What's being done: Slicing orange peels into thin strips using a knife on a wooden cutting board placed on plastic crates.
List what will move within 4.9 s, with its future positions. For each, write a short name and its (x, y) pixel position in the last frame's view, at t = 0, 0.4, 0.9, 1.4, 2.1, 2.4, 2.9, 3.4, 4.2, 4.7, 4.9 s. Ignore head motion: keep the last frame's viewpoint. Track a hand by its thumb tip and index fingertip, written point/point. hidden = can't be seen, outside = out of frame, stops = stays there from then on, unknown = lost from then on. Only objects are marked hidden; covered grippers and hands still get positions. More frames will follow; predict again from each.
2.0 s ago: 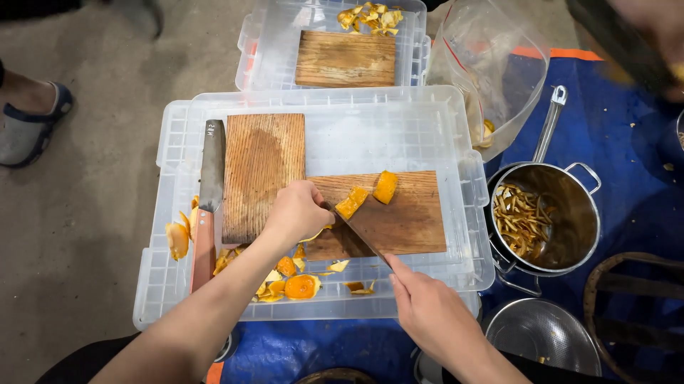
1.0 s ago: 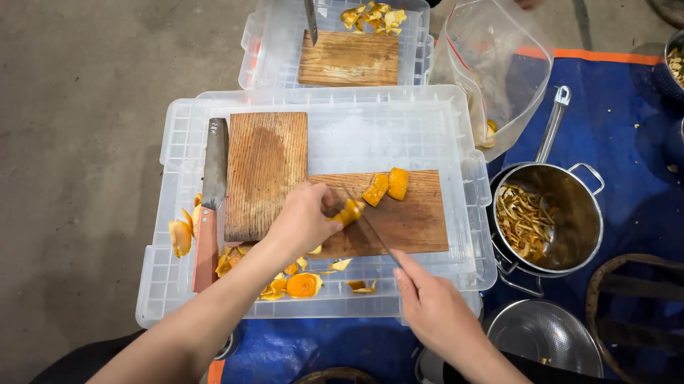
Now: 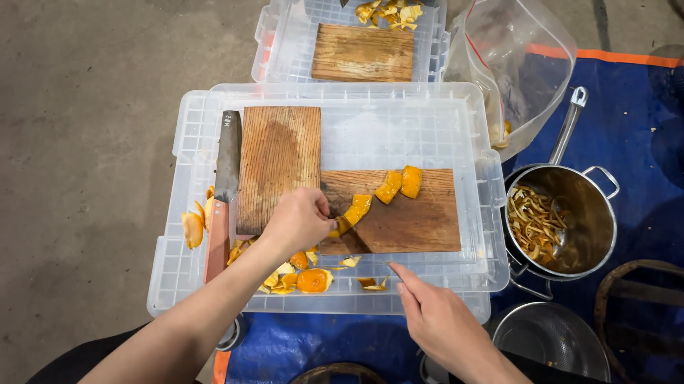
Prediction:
kitchen knife with dark blade: (370, 247) (371, 241) (402, 224) (389, 235) (376, 242) (375, 247) (365, 245) (397, 230) (389, 232) (384, 235) (378, 243)
long curled orange peel: (340, 225) (342, 226) (363, 221) (352, 213) (336, 212) (338, 220) (333, 224) (348, 221) (354, 233) (351, 229) (348, 227)
orange peel piece: (388, 187) (388, 187) (398, 176) stops
orange peel piece: (359, 206) (359, 206) (376, 190) (375, 175) stops
orange peel piece: hidden hidden hidden hidden (351, 198) (352, 204) (352, 204) (377, 191) (379, 198) stops
left hand: (328, 224)/(322, 222) (329, 226)/(319, 223) (354, 220)/(360, 209) (353, 230)/(350, 209) (332, 218)/(335, 216) (329, 220)/(323, 226) (331, 224)/(324, 228) (341, 229)/(348, 208) (332, 239)/(332, 229) (328, 231)/(326, 224) (325, 233)/(322, 229)
right hand: (404, 291)/(394, 270) (396, 280)/(384, 267) (421, 272)/(413, 255) (415, 280)/(410, 261) (407, 283)/(399, 266) (406, 286)/(393, 267) (396, 279)/(394, 264) (427, 273)/(414, 256) (420, 275)/(412, 256) (415, 276)/(411, 259) (407, 285)/(394, 271)

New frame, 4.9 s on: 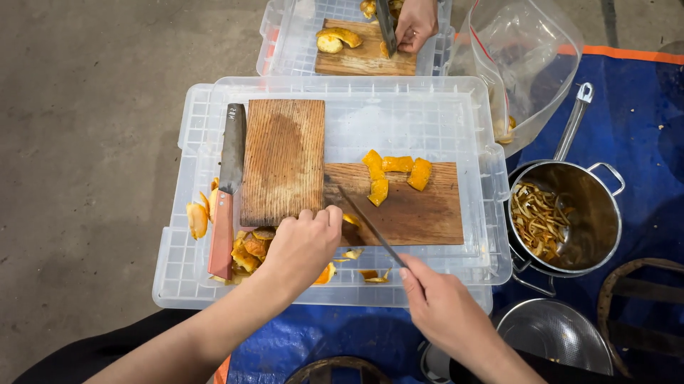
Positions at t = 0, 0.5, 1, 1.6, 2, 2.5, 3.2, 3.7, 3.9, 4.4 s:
kitchen knife with dark blade: (377, 235) (367, 245) (372, 237) (426, 197) (419, 223) (407, 243) (396, 247) (384, 240) (382, 240) (373, 232)
long curled orange peel: (348, 220) (350, 228) (348, 221) (367, 218) (372, 185) (368, 207) (358, 216) (357, 218) (359, 220) hidden
orange peel piece: (378, 191) (378, 191) (378, 191) (378, 191) (379, 192) (376, 210) (367, 219) hidden hidden hidden
left hand: (326, 226)/(323, 221) (318, 240)/(321, 234) (323, 250)/(327, 244) (363, 225)/(357, 230) (368, 191)/(367, 195) (363, 208)/(360, 208) (346, 242)/(365, 226) (353, 241)/(362, 229) (352, 242)/(357, 236) (354, 243)/(357, 240)
right hand: (406, 276)/(393, 263) (395, 285)/(388, 273) (399, 275)/(383, 267) (447, 245)/(437, 229) (438, 266)/(432, 285) (429, 286)/(424, 296) (423, 287)/(412, 276) (413, 286)/(405, 252) (408, 285)/(402, 254) (406, 286)/(401, 247)

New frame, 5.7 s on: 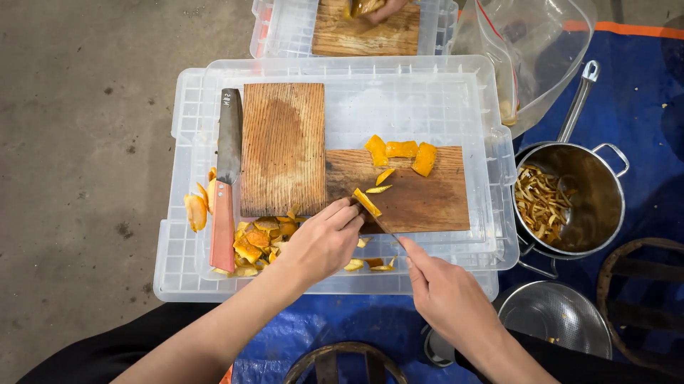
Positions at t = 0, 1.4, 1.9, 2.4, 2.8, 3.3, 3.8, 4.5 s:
kitchen knife with dark blade: (384, 225) (385, 222) (386, 226) (393, 218) (427, 191) (450, 181) (484, 146) (507, 136)
orange peel piece: (401, 149) (401, 149) (401, 149) (401, 149) (401, 149) (401, 149) (401, 149) (415, 139)
orange peel piece: (376, 150) (376, 150) (376, 150) (376, 150) (376, 150) (376, 150) (386, 128) hidden
left hand: (358, 231)/(363, 217) (356, 235)/(362, 216) (357, 234)/(363, 210) (358, 234)/(365, 208) (368, 227)/(385, 201) (370, 179)/(382, 161) (382, 145)/(379, 116) (399, 148)/(396, 139)
right hand: (413, 268)/(404, 240) (413, 263)/(406, 242) (420, 273)/(414, 243) (423, 257)/(409, 241) (451, 237)/(440, 220) (471, 227)/(467, 209) (501, 201)/(500, 181) (523, 200)/(521, 173)

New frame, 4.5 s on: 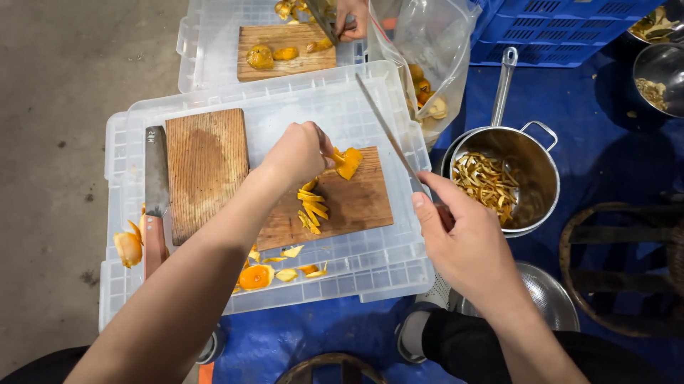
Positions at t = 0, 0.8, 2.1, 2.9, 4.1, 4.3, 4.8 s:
kitchen knife with dark blade: (398, 147) (310, 241) (316, 249) (308, 254) (304, 252) (304, 253) (310, 254)
orange peel piece: (335, 158) (273, 226) (288, 233) stops
left hand: (329, 167)/(325, 159) (271, 225)/(261, 221) (285, 237)/(277, 236) (280, 238)/(281, 234) stops
right hand: (418, 205)/(421, 178) (338, 273)/(326, 267) (344, 300)/(343, 267) (334, 310)/(336, 274) (323, 294)/(318, 263) (323, 294)/(318, 264) (335, 300)/(329, 271)

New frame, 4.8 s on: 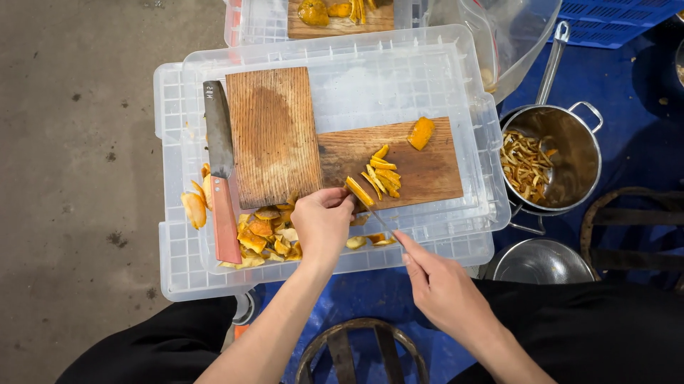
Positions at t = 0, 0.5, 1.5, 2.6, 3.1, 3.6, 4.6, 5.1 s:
kitchen knife with dark blade: (379, 219) (374, 203) (500, 140) (374, 219) (373, 220) (374, 206) (375, 225) (381, 208)
orange peel piece: (421, 133) (421, 133) (427, 118) (349, 190) (342, 191) (350, 194) stops
left hand: (350, 199)/(347, 196) (352, 198)/(348, 195) (424, 129)/(414, 122) (348, 198)/(337, 197) (346, 197)/(338, 198) (347, 196)/(341, 198) (341, 198)/(341, 202) (343, 198)/(345, 205)
right hand: (408, 263)/(397, 235) (402, 242)/(389, 222) (509, 205)/(499, 169) (395, 261)/(390, 235) (397, 272)/(395, 243) (398, 251)/(390, 230) (394, 337)/(387, 307) (401, 286)/(393, 258)

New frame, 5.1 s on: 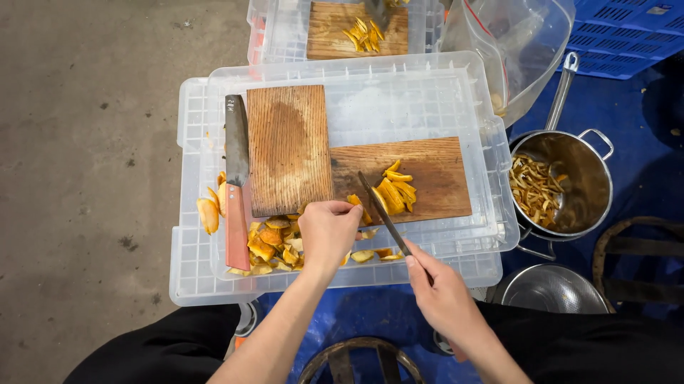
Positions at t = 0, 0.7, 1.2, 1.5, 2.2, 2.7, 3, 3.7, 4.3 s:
kitchen knife with dark blade: (388, 221) (380, 231) (377, 225) (378, 218) (429, 195) (422, 202) (402, 218) (404, 219) (400, 224)
left hand: (352, 208)/(353, 215) (352, 209)/(352, 217) (350, 209)/(347, 213) (351, 208)/(348, 213) (388, 202)/(385, 177) (364, 169)/(358, 177) (357, 186)/(351, 179) (370, 217)/(370, 197) (372, 217)/(371, 202)
right hand: (405, 298)/(398, 270) (402, 276)/(394, 251) (399, 263)/(392, 242) (404, 259)/(393, 238) (446, 248)/(438, 224) (437, 253)/(433, 225) (425, 262)/(416, 238) (427, 262)/(419, 242) (423, 265)/(413, 245)

